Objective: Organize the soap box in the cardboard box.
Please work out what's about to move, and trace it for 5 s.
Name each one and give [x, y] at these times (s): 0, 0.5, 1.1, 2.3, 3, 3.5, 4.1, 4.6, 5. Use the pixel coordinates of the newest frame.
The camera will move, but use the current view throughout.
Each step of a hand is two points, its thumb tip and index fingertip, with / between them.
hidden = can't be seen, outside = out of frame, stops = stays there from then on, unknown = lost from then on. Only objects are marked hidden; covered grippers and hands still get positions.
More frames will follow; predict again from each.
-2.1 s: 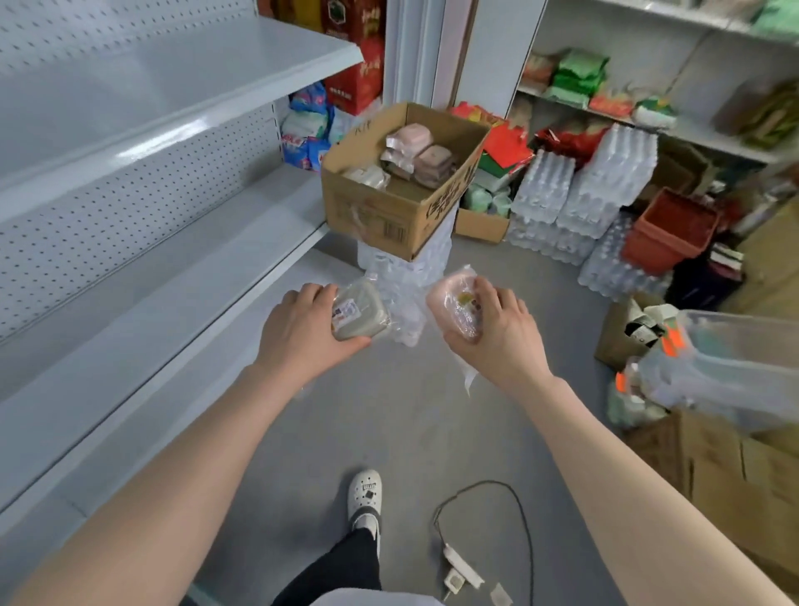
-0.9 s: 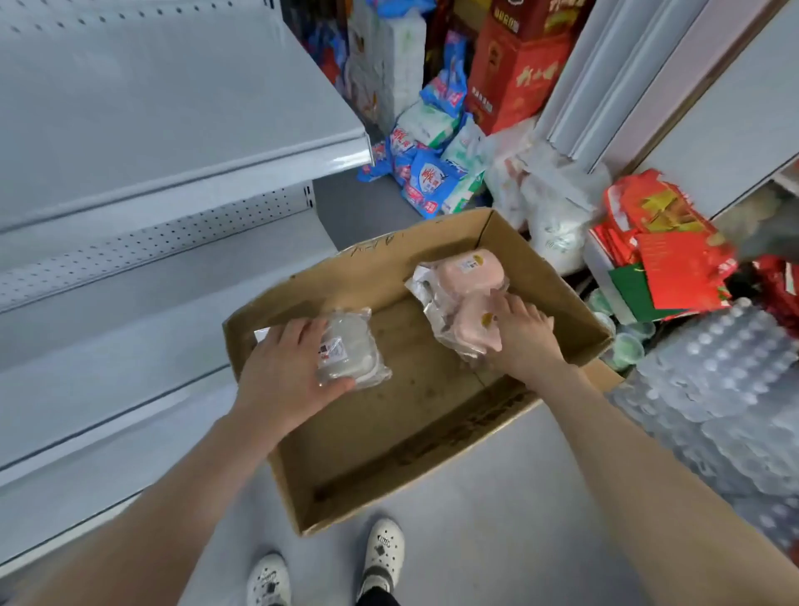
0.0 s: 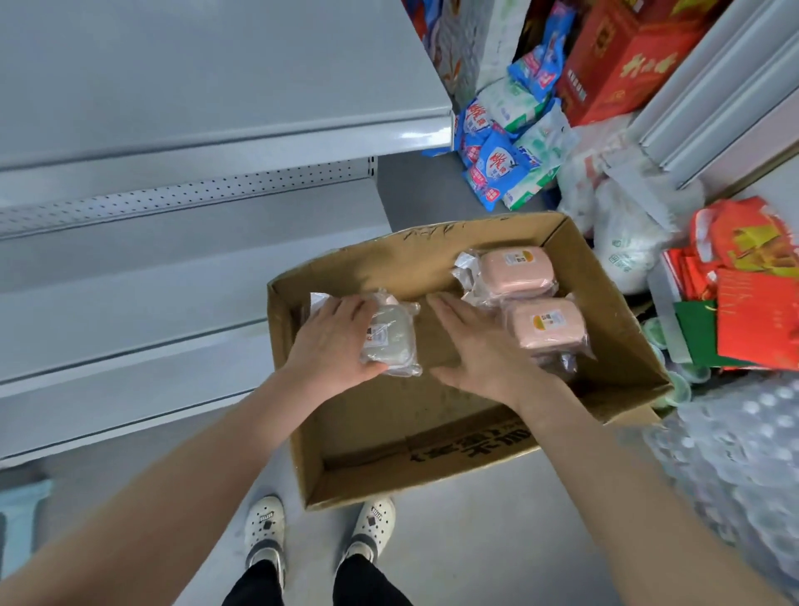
gray wrapped soap box: [386, 335] [388, 399] [344, 399] hidden hidden hidden hidden hidden hidden
left hand: [387, 363]/[374, 301] [304, 354]/[273, 305] [293, 353]/[266, 313] outside outside outside outside outside outside
right hand: [434, 369]/[433, 290] [421, 421]/[381, 368] [375, 409]/[352, 369] outside outside outside outside outside outside

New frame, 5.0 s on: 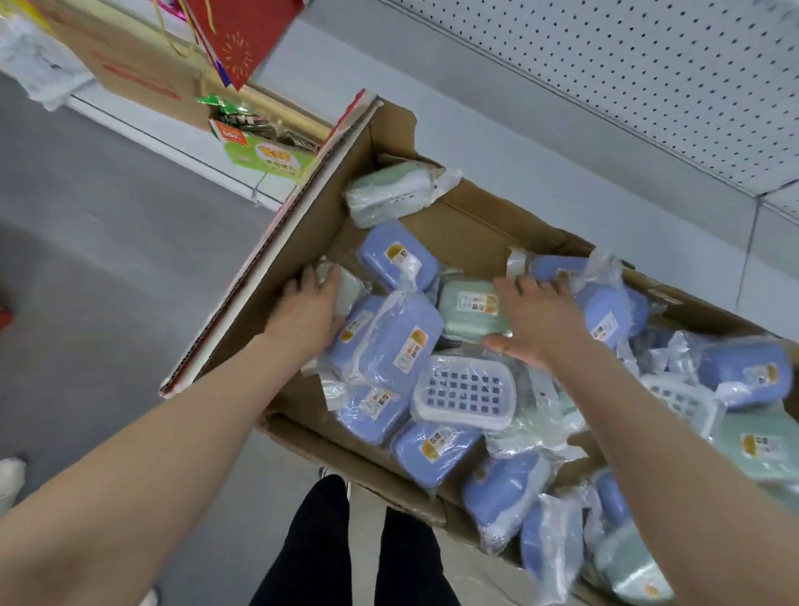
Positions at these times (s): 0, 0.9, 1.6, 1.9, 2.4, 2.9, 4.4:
gray wrapped soap box: [337, 287] [434, 297] [388, 292] [382, 293] [435, 310] [781, 476] outside
gray wrapped soap box: hidden [500, 340] [489, 332] [467, 304] [575, 330] outside outside
green wrapped soap box: [474, 309] [555, 339] [449, 236] [449, 236] [449, 236] [449, 236] hidden
blue wrapped soap box with white slotted base: [599, 319] [659, 396] [659, 396] [659, 396] [659, 396] hidden hidden
left hand: [342, 316]/[331, 263] [437, 326]/[460, 274] [390, 324]/[387, 260] [386, 324]/[372, 255] [418, 352]/[424, 265] [716, 523]/outside outside
right hand: [482, 339]/[501, 277] [555, 374]/[602, 324] [466, 340]/[522, 320] [442, 337]/[481, 275] [541, 367]/[614, 317] outside outside

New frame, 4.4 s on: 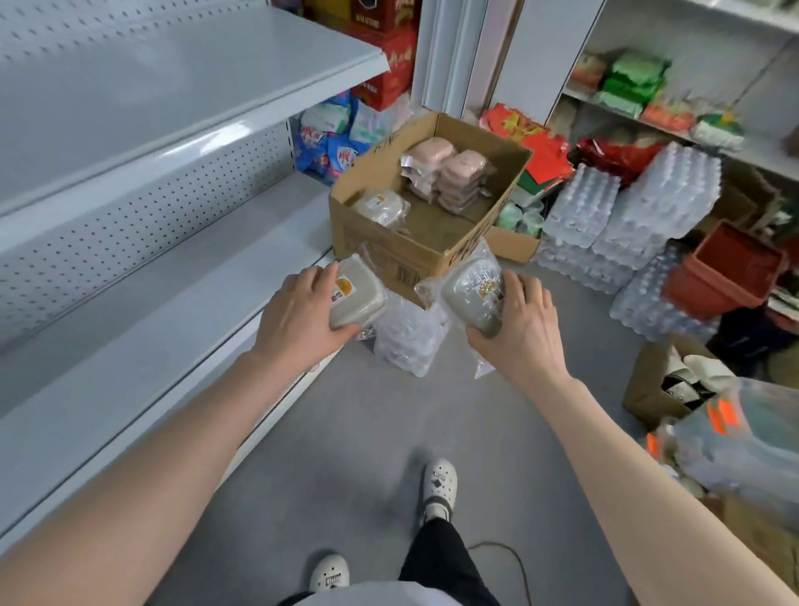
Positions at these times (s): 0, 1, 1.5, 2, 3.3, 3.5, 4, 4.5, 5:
gray wrapped soap box: [352, 294] [326, 221] [355, 205] [426, 202] [414, 223] [414, 223] hidden hidden hidden
gray wrapped soap box: [474, 294] [401, 234] [408, 218] hidden hidden hidden hidden hidden hidden
left hand: [358, 329]/[331, 266] [343, 240]/[306, 209] [370, 222]/[340, 190] [434, 208]/[401, 184] [355, 263]/[337, 247] [312, 325]/[286, 313] outside outside outside
right hand: [477, 327]/[502, 280] [423, 245]/[394, 235] [420, 200]/[398, 179] [449, 208]/[420, 181] [378, 200]/[351, 182] [332, 248]/[298, 234] outside outside outside

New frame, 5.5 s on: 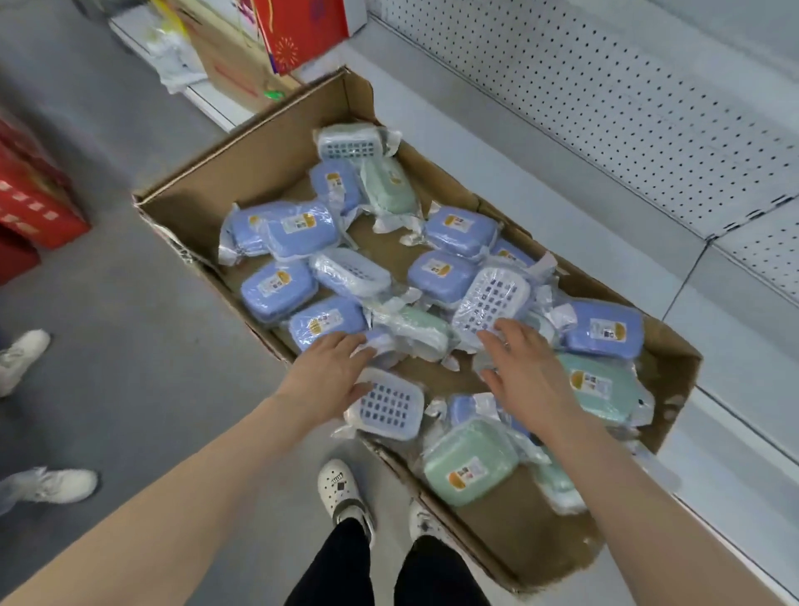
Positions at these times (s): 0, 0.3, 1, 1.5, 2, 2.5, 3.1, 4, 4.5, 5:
green wrapped soap box: [388, 187] [388, 187] [381, 182] [405, 237] [417, 215] [415, 204] stops
green wrapped soap box: [350, 142] [350, 142] [360, 138] [364, 185] [379, 175] [374, 167] [368, 165] stops
green wrapped soap box: [528, 353] [528, 353] [528, 353] [528, 353] [528, 353] [528, 353] [528, 353] [528, 353] [528, 353] [509, 330]
green wrapped soap box: [599, 387] [599, 387] [599, 387] [599, 387] [599, 387] [599, 387] [599, 387] [599, 387] [568, 380] [580, 358]
blue wrapped soap box with white slotted base: [491, 304] [491, 304] [491, 304] [491, 304] [491, 304] [491, 304] [491, 304] [479, 335] [445, 304] [427, 298]
left hand: [359, 400]/[363, 360] [361, 352]/[362, 329] [332, 168]/[344, 128] [350, 183]/[364, 164] [362, 180]/[391, 151] [355, 174]/[383, 158] [336, 216]/[347, 210] [487, 306]/[517, 304] [498, 297]/[483, 273] [484, 305]/[525, 294]
right hand: [491, 376]/[489, 338] [477, 348]/[474, 313] [371, 193]/[401, 166] [401, 256]/[424, 212] [415, 236]/[435, 196] [418, 229]/[430, 189] [415, 262]/[430, 239] [565, 367]/[595, 364] [588, 396]/[613, 359] [560, 380]/[617, 361]

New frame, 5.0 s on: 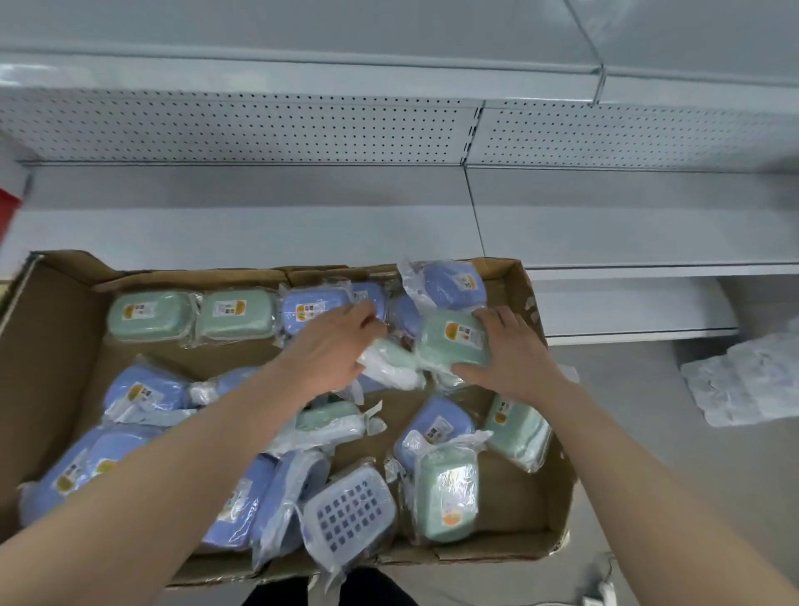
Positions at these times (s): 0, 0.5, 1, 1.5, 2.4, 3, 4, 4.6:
green wrapped soap box: [391, 364] [296, 346] [266, 323] [147, 308] stops
green wrapped soap box: [453, 340] [365, 359] [350, 328] [217, 303] [226, 298] stops
green wrapped soap box: hidden [474, 353] [474, 353] [474, 353] [474, 353] [474, 353] [471, 321] [245, 339]
green wrapped soap box: [517, 427] [517, 427] [517, 427] [517, 427] [517, 427] [517, 427] [513, 446] [428, 345]
blue wrapped soap box with white slotted base: [296, 394] [273, 398] [252, 402] stops
left hand: [355, 364]/[377, 329] [292, 395]/[279, 362] [269, 358]/[259, 296] [142, 333]/[139, 275] [145, 369]/[157, 334] [298, 376]/[313, 343] [470, 355]/[459, 294] [247, 382]/[237, 313]
right hand: [455, 370]/[476, 319] [364, 384]/[375, 320] [339, 356]/[368, 307] [232, 331]/[223, 280] [218, 366]/[248, 349] [430, 373]/[427, 340] [529, 433]/[495, 395] [435, 382]/[460, 308]

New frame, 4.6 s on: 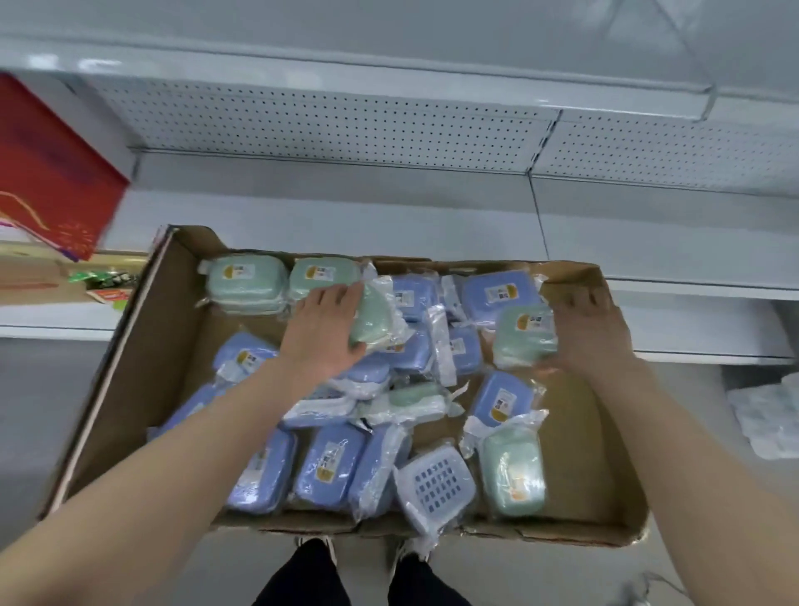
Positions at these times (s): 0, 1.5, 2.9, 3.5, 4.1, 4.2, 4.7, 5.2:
green wrapped soap box: [365, 314] [257, 332] [228, 336] stops
green wrapped soap box: [526, 335] [329, 335] [317, 338] [317, 338] [317, 338] [317, 338] [317, 338] hidden
blue wrapped soap box: [499, 296] [499, 296] [585, 284] [545, 305] [556, 305] stops
blue wrapped soap box: hidden hidden [523, 299] [492, 299] [468, 297] stops
blue wrapped soap box: [408, 296] [408, 296] [408, 296] [408, 296] [404, 303] [404, 305] [404, 274] [329, 312]
left hand: [359, 353]/[353, 291] [237, 343]/[254, 311] [508, 326]/[506, 277] [469, 323]/[481, 276] [392, 327]/[399, 283] [387, 333]/[396, 288] [399, 278]/[386, 247] [321, 303]/[308, 286]
right hand: [529, 369]/[556, 303] [332, 364]/[340, 332] [573, 302]/[608, 275] [565, 314]/[556, 278] [476, 311]/[468, 275] [479, 310]/[470, 275] [474, 294]/[470, 259] [401, 311]/[400, 274]

